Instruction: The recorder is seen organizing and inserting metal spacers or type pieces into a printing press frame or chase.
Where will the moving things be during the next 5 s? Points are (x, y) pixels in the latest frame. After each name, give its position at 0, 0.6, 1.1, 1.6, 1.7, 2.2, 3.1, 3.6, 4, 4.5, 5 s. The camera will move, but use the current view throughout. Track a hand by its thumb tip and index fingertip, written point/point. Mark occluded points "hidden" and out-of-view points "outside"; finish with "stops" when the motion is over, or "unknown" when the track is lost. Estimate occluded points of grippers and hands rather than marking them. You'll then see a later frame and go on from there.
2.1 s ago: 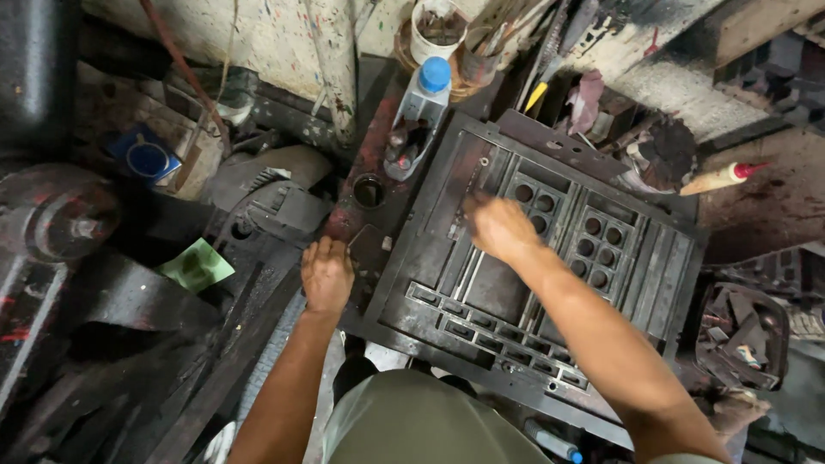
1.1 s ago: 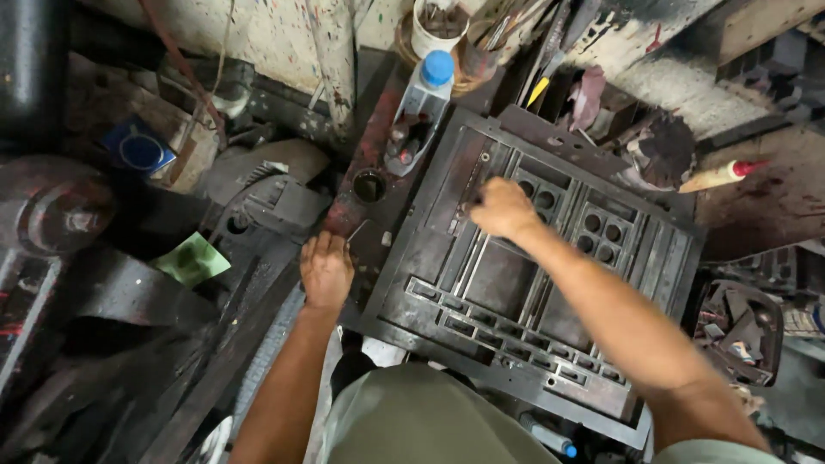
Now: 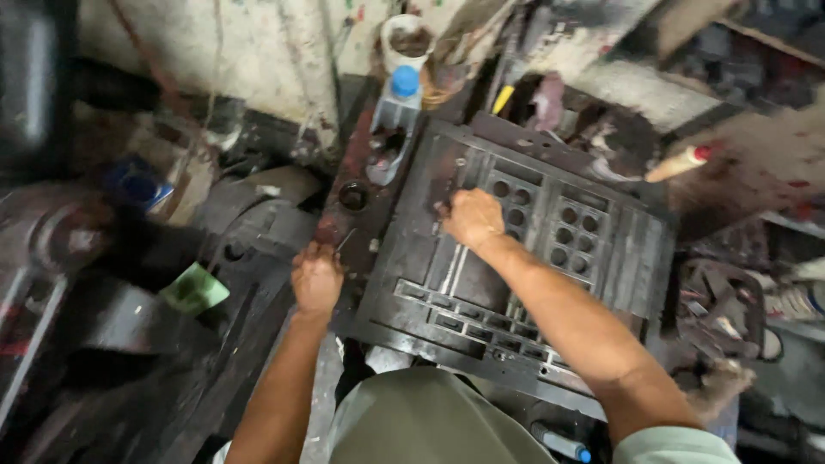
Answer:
L-shaped hex key: (347, 237) (341, 262) (456, 277) (509, 147) (499, 146) (471, 149) (467, 154) (463, 156) (461, 155) (464, 151) (461, 146)
left hand: (335, 257)/(329, 253) (340, 258)/(332, 255) (445, 285)/(446, 279) (438, 241)/(432, 212) (446, 241)/(433, 210) (432, 236)/(434, 212) (432, 234)/(432, 211) (432, 235)/(433, 211) (429, 235)/(433, 209) (425, 236)/(433, 209) (425, 241)/(433, 211)
right hand: (439, 208)/(459, 212) (453, 283)/(463, 281) (462, 269)/(471, 270) (510, 153)/(511, 144) (498, 148)/(499, 140) (473, 152)/(472, 148) (462, 169)/(468, 150) (454, 167)/(464, 159) (465, 166)/(464, 159) (459, 150)/(471, 153) (477, 155)/(463, 149)

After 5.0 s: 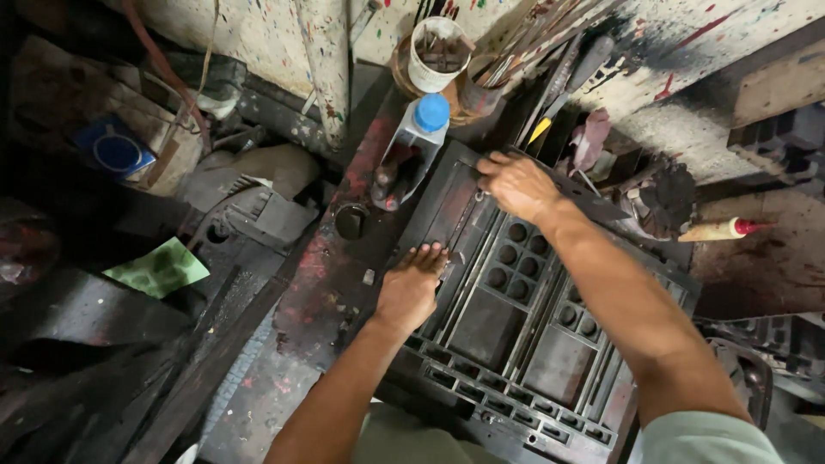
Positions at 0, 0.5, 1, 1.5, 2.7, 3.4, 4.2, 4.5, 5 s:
L-shaped hex key: (485, 182) (480, 183) (514, 135) (498, 177) (483, 189) (487, 191) (504, 164) (509, 194) (481, 250)
right hand: (501, 194)/(486, 184) (490, 193)/(487, 187) (508, 145)/(511, 140) (509, 173)/(518, 175) (501, 193)/(489, 178) (481, 197)/(502, 195) (499, 163)/(504, 167) (501, 195)/(503, 195) (480, 261)/(479, 244)

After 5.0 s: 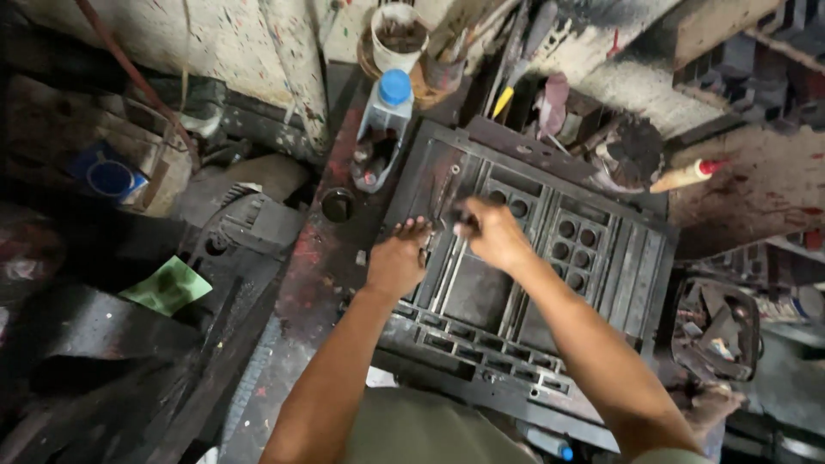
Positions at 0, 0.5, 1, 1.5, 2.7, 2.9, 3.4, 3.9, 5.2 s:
L-shaped hex key: (462, 217) (441, 206) (444, 182) (468, 154) (453, 156) (456, 154) (456, 159) (447, 190) (467, 149)
right hand: (461, 227)/(459, 211) (456, 228)/(432, 209) (447, 193)/(441, 186) (475, 160)/(477, 154) (453, 166)/(452, 161) (453, 155)/(461, 153) (451, 161)/(466, 154) (440, 191)/(447, 188) (476, 151)/(482, 150)

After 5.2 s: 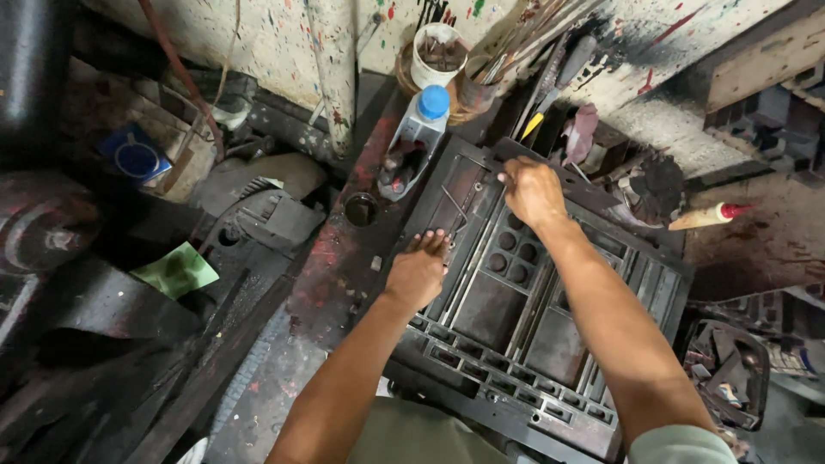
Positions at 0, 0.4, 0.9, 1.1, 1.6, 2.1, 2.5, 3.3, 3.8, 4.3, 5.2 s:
dirty brown rag: (730, 447) (730, 447) (730, 447) (730, 447) (730, 447) (730, 447) (730, 447) (730, 447) (703, 449) (764, 418) (444, 159)
left hand: (442, 271)/(444, 239) (442, 270)/(444, 239) (443, 272)/(443, 239) (443, 271)/(443, 239) (444, 274)/(443, 240) (444, 272)/(443, 239) (440, 271)/(442, 239) (434, 268)/(441, 239) (439, 266)/(444, 239) (448, 274)/(452, 244) (287, 284)/(268, 265)
right hand: (504, 176)/(510, 175) (504, 193)/(490, 178) (483, 179)/(483, 171) (485, 174)/(495, 170) (502, 194)/(501, 186) (488, 178)/(500, 176) (503, 185)/(497, 175) (571, 368)/(580, 376) (675, 451)/outside (774, 433)/(763, 399) (479, 188)/(487, 187)

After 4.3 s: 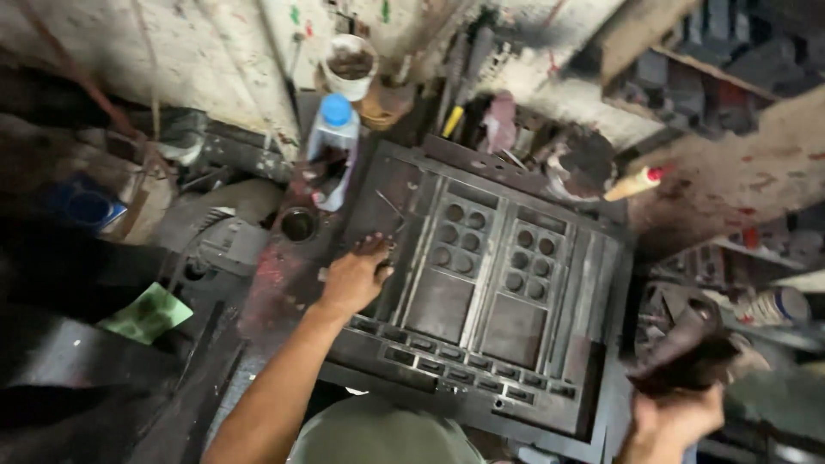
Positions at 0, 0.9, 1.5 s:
dirty brown rag: (690, 354) (373, 166) (391, 162)
left hand: (386, 270)/(385, 241) (225, 308)/(203, 292) (221, 304)/(209, 288)
right hand: (715, 369)/(701, 338) (404, 182)/(413, 181) (400, 171)/(415, 173)

